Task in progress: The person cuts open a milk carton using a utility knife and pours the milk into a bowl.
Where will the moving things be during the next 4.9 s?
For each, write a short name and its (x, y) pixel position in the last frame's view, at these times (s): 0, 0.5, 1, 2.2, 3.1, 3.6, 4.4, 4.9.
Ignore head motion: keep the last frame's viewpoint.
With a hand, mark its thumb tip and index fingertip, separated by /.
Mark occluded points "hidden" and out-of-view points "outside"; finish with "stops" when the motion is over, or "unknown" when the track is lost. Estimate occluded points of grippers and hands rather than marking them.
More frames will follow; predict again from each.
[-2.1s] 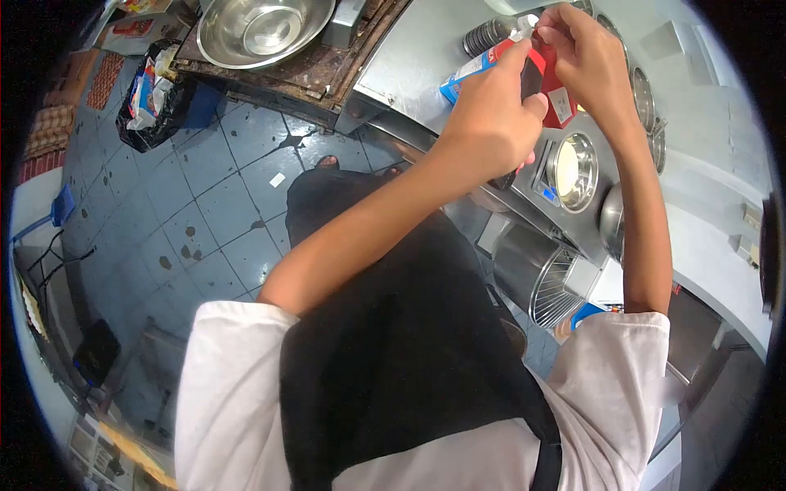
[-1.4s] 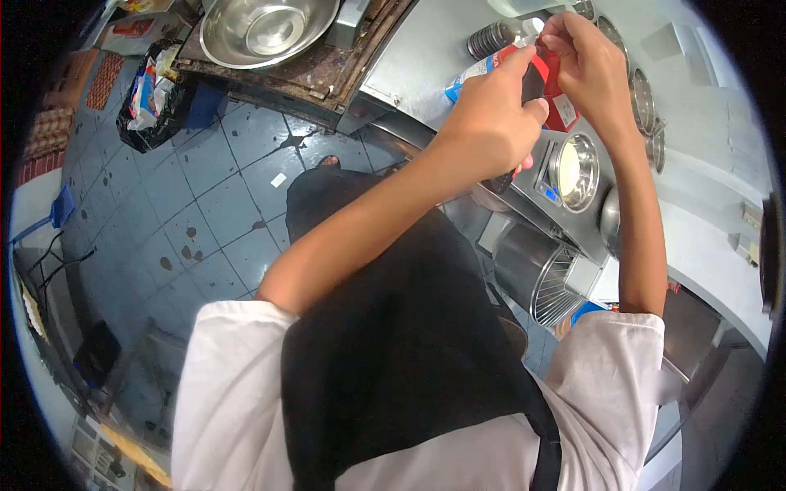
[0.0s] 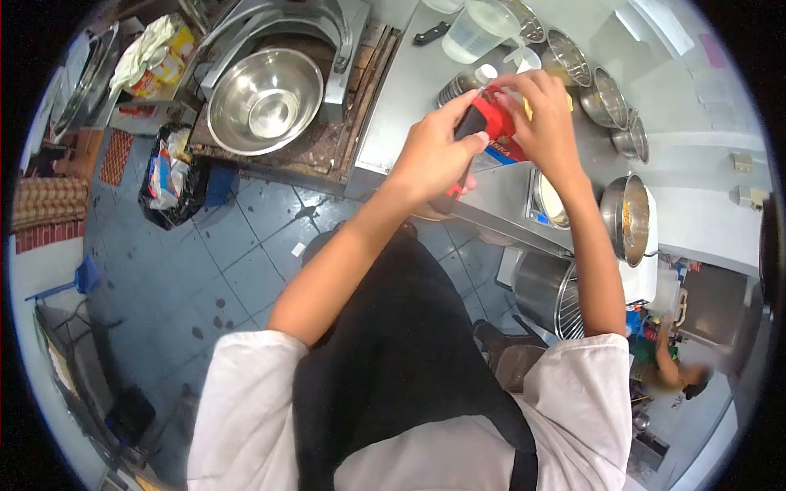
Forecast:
red and blue condensed milk carton: (501, 130) (490, 127) (501, 123) (499, 127) (487, 130) (484, 133) (511, 165) (501, 165)
black and red utility knife: (467, 133) (482, 128) (512, 120) (500, 115) (380, 255) hidden hidden hidden
small red carton corner scrap: hidden hidden hidden (499, 88) hidden hidden (443, 119) (288, 126)
left hand: (486, 142)/(477, 100) (463, 152)/(489, 95) (479, 168)/(514, 121) (471, 164)/(496, 117) (388, 263)/(373, 267) (419, 194)/(418, 191) (447, 124)/(437, 113) (293, 125)/(277, 123)
right hand: (507, 98)/(502, 83) (506, 118)/(510, 112) (505, 115)/(511, 116) (506, 113)/(509, 114) (500, 112)/(505, 111) (499, 109)/(511, 112) (513, 166)/(533, 157) (519, 138)/(531, 149)

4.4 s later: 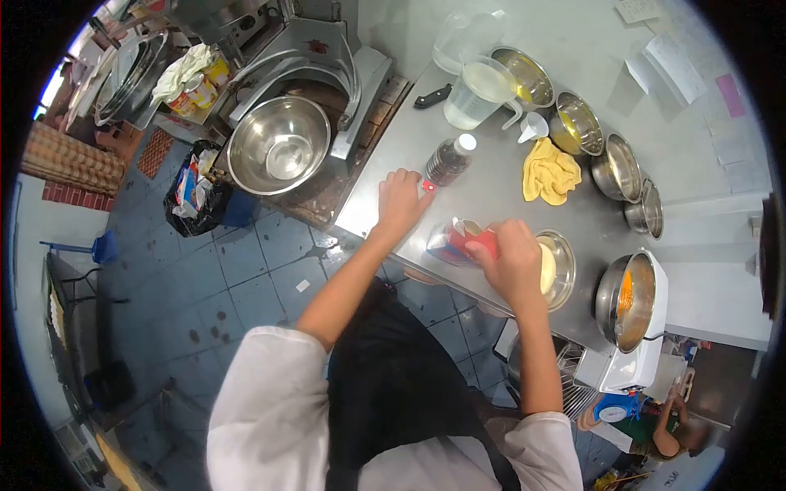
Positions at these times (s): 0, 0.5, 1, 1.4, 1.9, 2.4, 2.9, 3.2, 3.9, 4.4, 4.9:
red and blue condensed milk carton: (463, 244) (454, 243) (443, 240) (441, 233) (459, 255) (469, 235) (441, 231) (501, 236) (560, 273) (558, 278) (551, 282)
small red carton corner scrap: (429, 187) (281, 178) (229, 230) hidden hidden hidden hidden hidden hidden hidden hidden
left hand: (430, 193)/(421, 181) (283, 179)/(271, 174) (238, 230)/(230, 223) (336, 279)/(351, 247) (449, 294)/(452, 233) (454, 272)/(456, 223) (426, 263)/(433, 231) (483, 255)/(492, 209) (560, 288)/(596, 257) (562, 298)/(598, 263) (560, 298)/(595, 268)
right hand: (465, 245)/(489, 237) (474, 216)/(491, 228) (470, 216)/(489, 228) (448, 210)/(483, 206) (474, 235)/(501, 235) (472, 243)/(515, 231) (452, 252)/(475, 225) (505, 258)/(502, 233) (564, 290)/(557, 240) (564, 283)/(553, 236) (558, 282)/(543, 240)

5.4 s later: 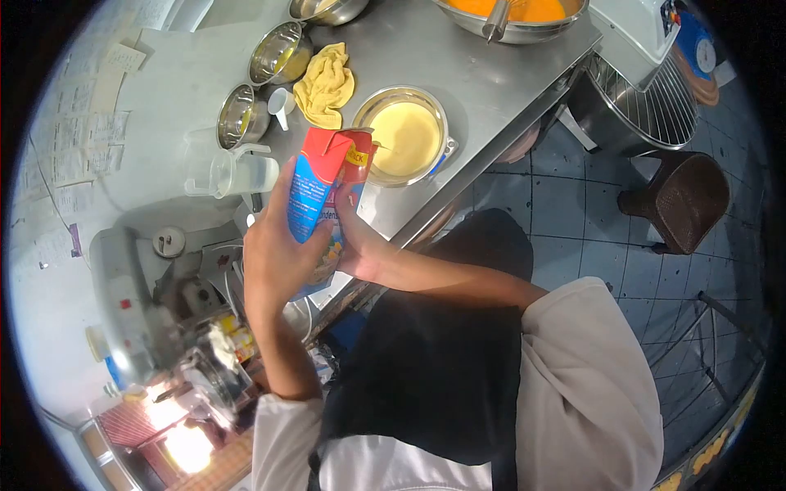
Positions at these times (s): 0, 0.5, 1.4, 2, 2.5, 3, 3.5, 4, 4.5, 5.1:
red and blue condensed milk carton: (322, 203) (326, 206) (334, 202) (324, 210) (335, 208) (330, 205) (338, 215) (327, 208) (328, 214) (329, 201)
left hand: (322, 225)/(290, 162) (325, 224)/(294, 166) (331, 220)/(302, 163) (323, 229)/(284, 184) (333, 226)/(300, 174) (331, 231)/(286, 189) (340, 234)/(299, 187) (333, 238)/(284, 203) (330, 230)/(286, 191) (328, 221)/(282, 187)
right hand: (345, 181)/(302, 201) (347, 184)/(305, 203) (354, 174)/(311, 194) (339, 180)/(312, 197) (354, 181)/(317, 204) (342, 183)/(324, 196) (354, 188)/(325, 209) (332, 191)/(327, 194) (342, 186)/(318, 202) (341, 177)/(324, 180)

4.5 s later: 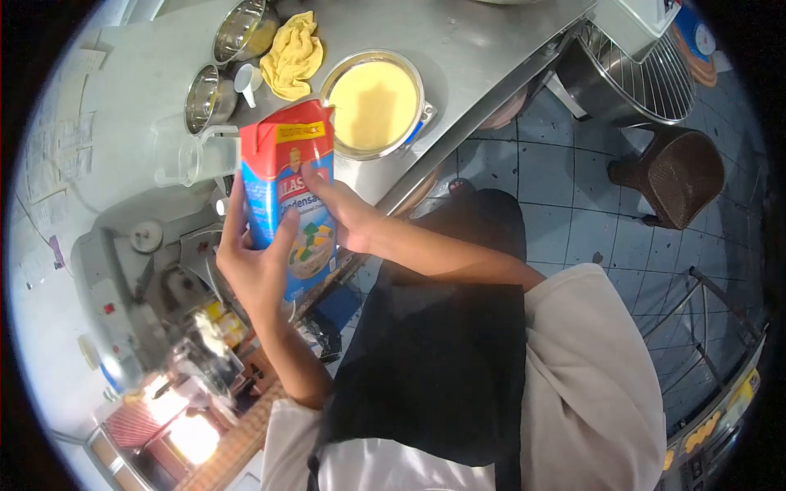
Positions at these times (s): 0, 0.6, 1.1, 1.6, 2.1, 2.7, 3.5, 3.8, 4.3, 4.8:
red and blue condensed milk carton: (291, 196) (290, 183) (284, 186) (293, 187) (287, 193) (290, 191) (288, 194) (292, 196) (265, 184) (288, 193)
left hand: (292, 214)/(243, 175) (290, 205)/(238, 172) (277, 209)/(227, 177) (288, 205)/(243, 163) (277, 217)/(231, 184) (282, 210)/(237, 169) (282, 218)/(233, 181) (284, 218)/(236, 180) (264, 222)/(207, 196) (284, 217)/(236, 181)
right hand: (305, 164)/(282, 182) (300, 155)/(285, 158) (304, 151)/(283, 151) (321, 147)/(292, 152) (304, 147)/(290, 135) (316, 134)/(294, 133) (310, 139)/(292, 136) (314, 138)/(293, 137) (288, 174)/(282, 155) (317, 141)/(300, 135)

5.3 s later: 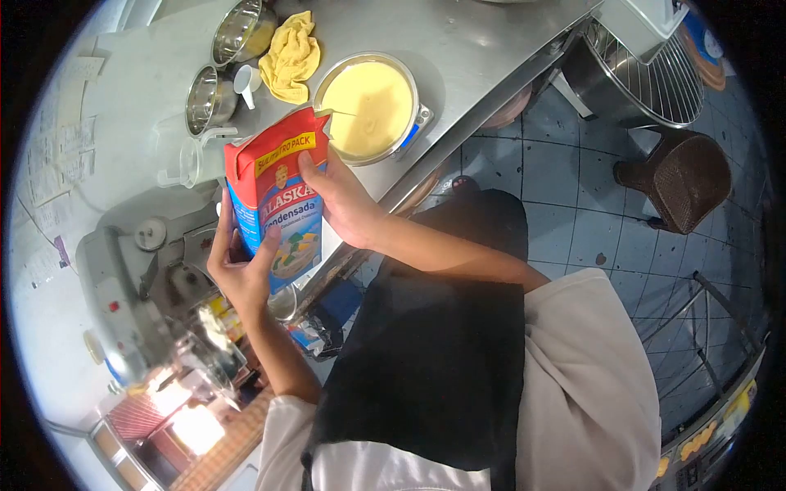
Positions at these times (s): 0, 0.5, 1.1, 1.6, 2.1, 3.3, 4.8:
left hand: (275, 227)/(229, 191) (278, 230)/(233, 194) (264, 230)/(210, 202) (279, 228)/(236, 193) (266, 231)/(218, 199) (282, 230)/(240, 194) (276, 220)/(244, 202)
right hand: (306, 150)/(292, 139) (311, 143)/(296, 140) (279, 188)/(275, 166) (316, 146)/(296, 144) (308, 149)/(289, 146) (331, 135)/(304, 135) (284, 181)/(289, 162)

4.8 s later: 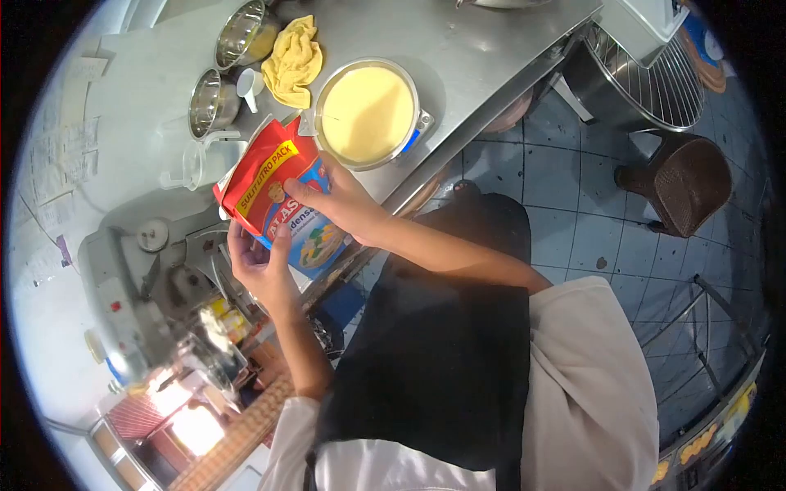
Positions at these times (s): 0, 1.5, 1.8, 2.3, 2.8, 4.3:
red and blue condensed milk carton: (287, 200) (458, 353) (475, 420) (486, 483) (488, 474) (444, 426)
left hand: (278, 224)/(246, 206) (448, 374)/(478, 350) (466, 438)/(479, 424) (480, 485)/(492, 478) (484, 474)/(496, 474) (447, 431)/(455, 423)
right hand: (286, 186)/(292, 167) (436, 356)/(479, 348) (446, 412)/(476, 400) (478, 426)/(493, 426) (453, 420)/(454, 413) (420, 440)/(420, 438)

